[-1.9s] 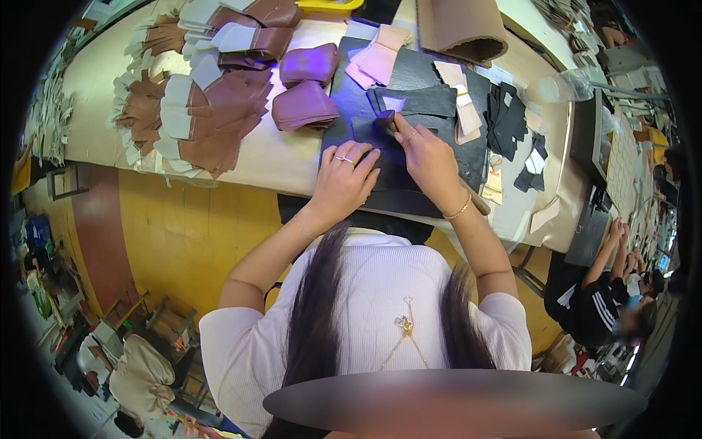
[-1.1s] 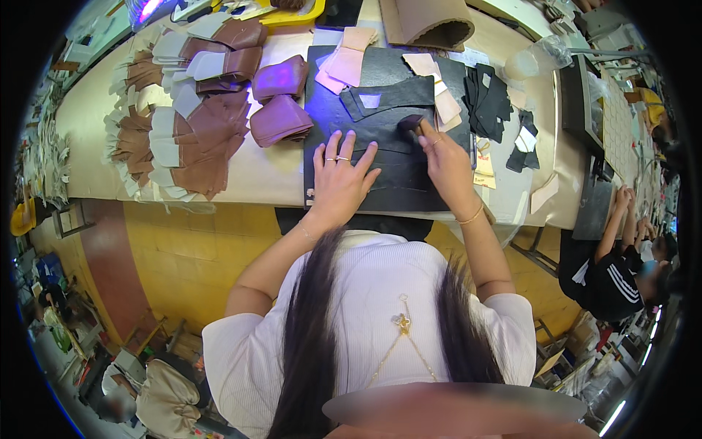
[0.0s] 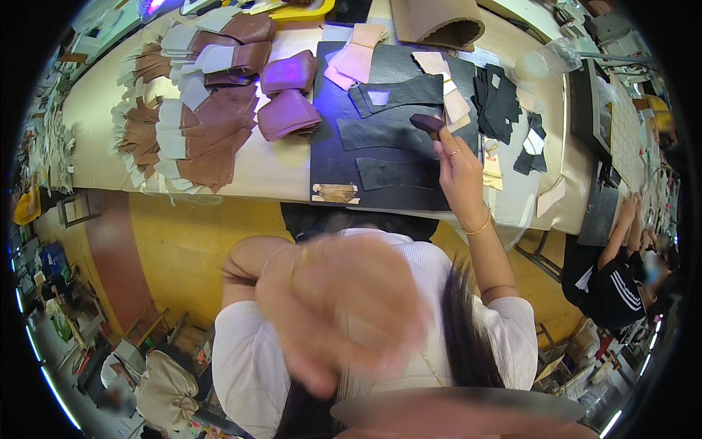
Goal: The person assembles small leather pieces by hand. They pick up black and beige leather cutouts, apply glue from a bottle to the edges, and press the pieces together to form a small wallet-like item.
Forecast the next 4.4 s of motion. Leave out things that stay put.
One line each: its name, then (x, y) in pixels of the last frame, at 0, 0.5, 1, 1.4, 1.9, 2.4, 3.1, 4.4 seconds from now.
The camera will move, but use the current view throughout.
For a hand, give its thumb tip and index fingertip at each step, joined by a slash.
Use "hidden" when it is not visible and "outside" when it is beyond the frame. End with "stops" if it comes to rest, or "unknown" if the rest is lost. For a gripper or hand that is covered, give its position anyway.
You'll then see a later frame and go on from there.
wooden-handled hammer: (456, 167) (438, 166) (431, 174) (408, 167) (410, 178) (431, 180) (452, 191) hidden
black leather strip: (384, 135) (384, 135) (384, 135) (384, 135) (384, 135) (384, 135) (384, 130) (378, 169)
black leather strip: (398, 173) (398, 173) (398, 173) (398, 173) (398, 173) (398, 173) (398, 173) (373, 180)
left hand: (310, 385)/(373, 366) (270, 410)/(314, 423) (260, 408)/(296, 423) (277, 412)/(307, 420) (241, 400)/(281, 423) (238, 391)/(291, 420) (380, 150)/(377, 129) (382, 178)/(379, 166)
right hand: (434, 143)/(432, 116) (407, 142)/(401, 114) (397, 154)/(388, 126) (375, 148)/(366, 119) (376, 161)/(364, 132) (403, 158)/(397, 128) (425, 166)/(424, 138) (410, 102)/(398, 78)

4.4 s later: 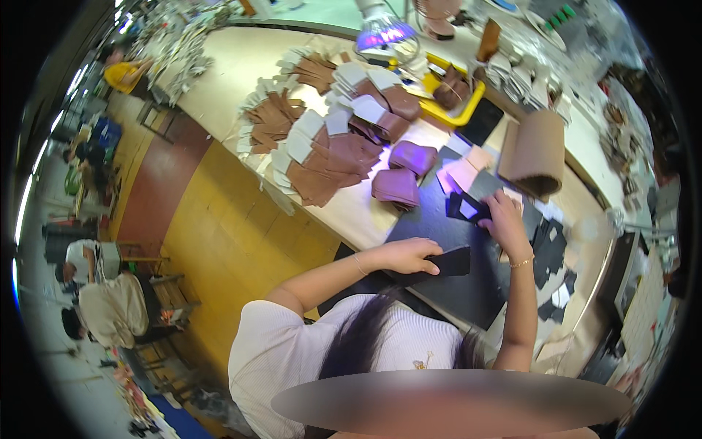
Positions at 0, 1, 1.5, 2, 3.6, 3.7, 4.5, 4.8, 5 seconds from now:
stack of black leather cutouts with white sticker: (483, 215) (464, 247) (459, 235) (462, 255) (456, 253) (455, 251) (453, 259) stops
left hand: (436, 272)/(437, 262) (446, 256)/(455, 233) (438, 234)/(449, 221) (465, 247)/(467, 253) (460, 249)/(451, 249) (460, 247)/(450, 248) (461, 251)/(456, 252) stops
right hand: (483, 225)/(484, 202) (462, 252)/(476, 242) (527, 293)/(534, 292) (498, 277)/(502, 269) (477, 264)/(477, 264) (482, 266)/(480, 264) (477, 265)/(481, 269) (470, 262)/(474, 269) (469, 261)/(475, 269)

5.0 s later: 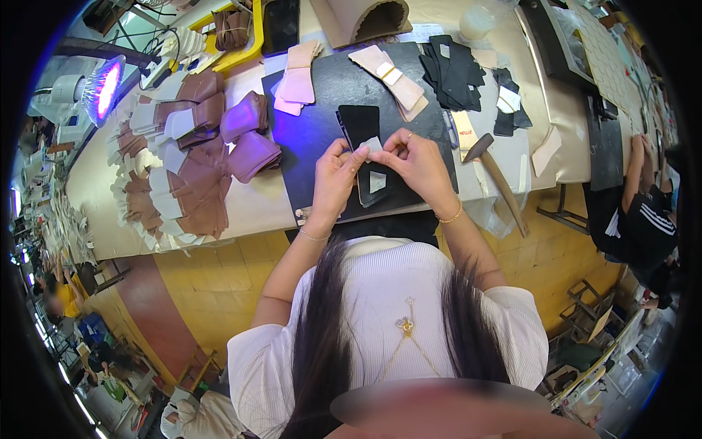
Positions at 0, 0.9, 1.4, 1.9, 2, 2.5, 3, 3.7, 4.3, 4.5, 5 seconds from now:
stack of black leather cutouts with white sticker: (365, 156) (368, 155) (381, 187) (356, 146) (365, 145) (389, 175) (517, 105) stops
small white paper label: (371, 147) (367, 147) (389, 182) (354, 141) (369, 142) (387, 183) (517, 108) stops
yellow rubber band: hidden (424, 131) (414, 145) (386, 132) (419, 132) (382, 178) (519, 112) hidden hidden hidden hidden
beige leather cutout stack: (392, 79) (392, 79) (392, 79) (392, 79) (392, 79) (392, 79) (392, 79) (392, 79) (357, 129) (360, 133) (368, 158)
yellow rubber band: (388, 72) (388, 72) (388, 72) (388, 72) (388, 72) (388, 72) (388, 72) (388, 72) (359, 124) (359, 128) (378, 136)
small white paper label: (388, 72) (388, 72) (388, 72) (388, 72) (388, 72) (388, 72) (388, 72) (388, 72) (358, 124) (359, 127) (371, 156)
left hand: (363, 146)/(362, 147) (361, 152)/(371, 147) (380, 181)/(384, 163) (350, 149)/(356, 133) (362, 151)/(360, 133) (378, 184)/(367, 142) (373, 166)/(363, 133) (358, 169)/(355, 145) (366, 133)/(363, 121) (362, 138)/(365, 133) (369, 168)/(367, 174)
right hand: (378, 150)/(392, 150) (405, 144)/(412, 111) (399, 187)/(381, 116) (488, 129)/(455, 102) (478, 119)/(449, 93) (398, 174)/(394, 158) (537, 120)/(554, 120) (429, 73)/(434, 66) (378, 120)/(380, 118) (370, 132)/(373, 116) (389, 127)/(398, 122)

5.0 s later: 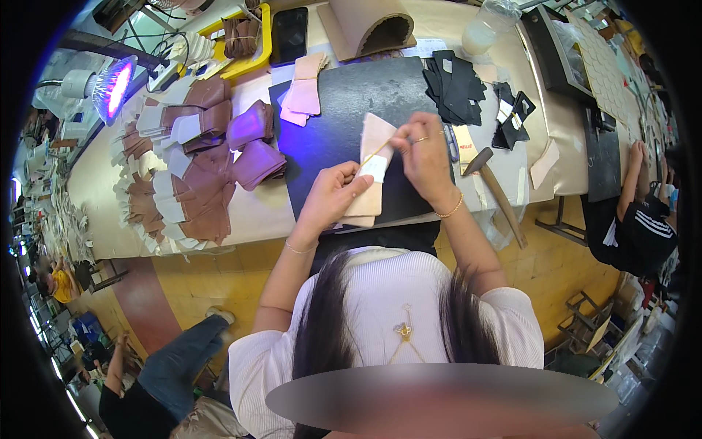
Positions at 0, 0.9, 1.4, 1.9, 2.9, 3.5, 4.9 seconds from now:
beige leather cutout stack: (371, 170) (360, 158) (370, 143) (384, 128) (479, 88) (420, 121) (396, 141)
beige leather cutout: hidden hidden hidden hidden hidden (361, 150) (373, 163)
yellow rubber band: (381, 148) (452, 127) (482, 119) stops
small white paper label: (374, 168) (471, 133) stops
translucent backing film: hidden hidden hidden hidden hidden (413, 179) (397, 198)
left hand: (371, 180)/(369, 186) (356, 159)/(365, 147) (371, 160)/(365, 137) (385, 145)/(371, 113) (374, 110)/(375, 90) (354, 172)/(355, 168) (365, 168)/(370, 163)
right hand: (392, 140)/(401, 135) (457, 121)/(463, 114) (392, 138)/(398, 141) (404, 136)/(410, 138) (487, 95)/(480, 94) (425, 129)/(429, 132) (379, 167)/(382, 164)

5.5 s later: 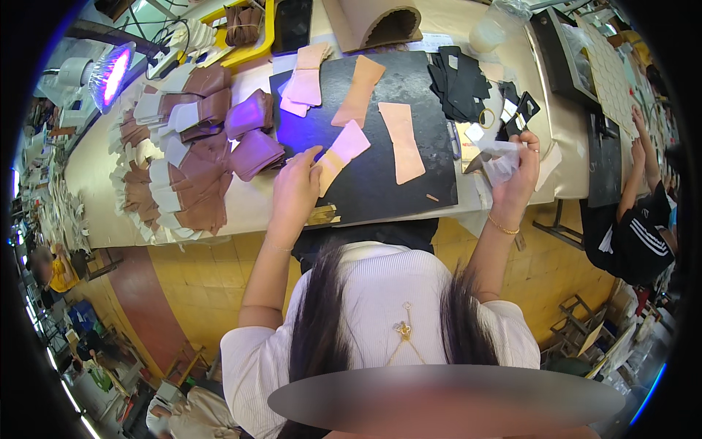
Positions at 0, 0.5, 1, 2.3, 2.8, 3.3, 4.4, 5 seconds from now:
beige leather cutout stack: (403, 143) (399, 144) (397, 163) (379, 172) (409, 153) stops
beige leather cutout: (359, 92) (359, 92) (359, 92) (359, 92) (361, 88) (385, 58) (427, 155) (403, 153)
beige leather cutout: hidden hidden (386, 142) (353, 158) (353, 158) (353, 158) hidden (349, 158)
translucent backing film: (500, 160) (456, 173) (410, 187) (415, 185) (454, 141) hidden (518, 234) hidden
left hand: (316, 165)/(317, 152) (343, 172)/(340, 155) (379, 159)/(382, 158) (369, 179)/(358, 136) (383, 78)/(371, 65) (365, 49)/(363, 40) (406, 160)/(412, 142) (359, 206)/(339, 170)
right hand: (513, 136)/(521, 135) (408, 148)/(417, 141) (410, 156)/(411, 154) (397, 134)/(392, 138) (437, 124)/(443, 118) (433, 92)/(436, 84) (531, 229)/(525, 225) (493, 214)/(504, 210)

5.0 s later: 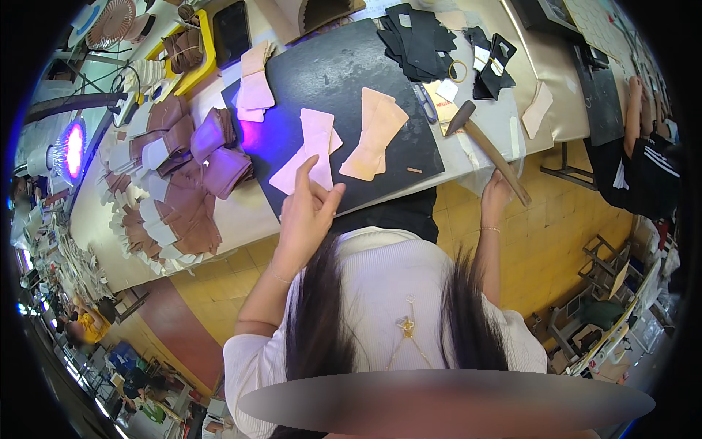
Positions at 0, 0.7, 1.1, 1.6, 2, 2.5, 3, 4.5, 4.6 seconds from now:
beige leather cutout stack: (375, 139) (375, 139) (373, 128) (335, 143) (334, 148) (311, 165) stops
beige leather cutout: (374, 131) (374, 131) (374, 121) (339, 136) (339, 140) (330, 146) (312, 157) stops
beige leather cutout: (304, 160) (330, 66) (326, 62) stops
beige leather cutout: (318, 149) (346, 59) stops
clear plastic glue bottle: outside outside outside (515, 9) (430, 26) (336, 88) (389, 50) (465, 45) (447, 48)
left hand: (341, 195)/(314, 164) (363, 102)/(351, 64) (381, 164)/(385, 133) (329, 168)/(328, 143) (313, 170)/(303, 149) (331, 144)/(325, 123) (362, 198)/(352, 196) (308, 119)/(306, 117) (343, 110)/(347, 104)
right hand: (493, 170)/(503, 164) (444, 175)/(441, 166) outside (529, 1)/outside (475, 12)/(427, 7) (403, 40)/(346, 56) (446, 25)/(389, 27) (525, 43)/(456, 11) (515, 42)/(441, 17)

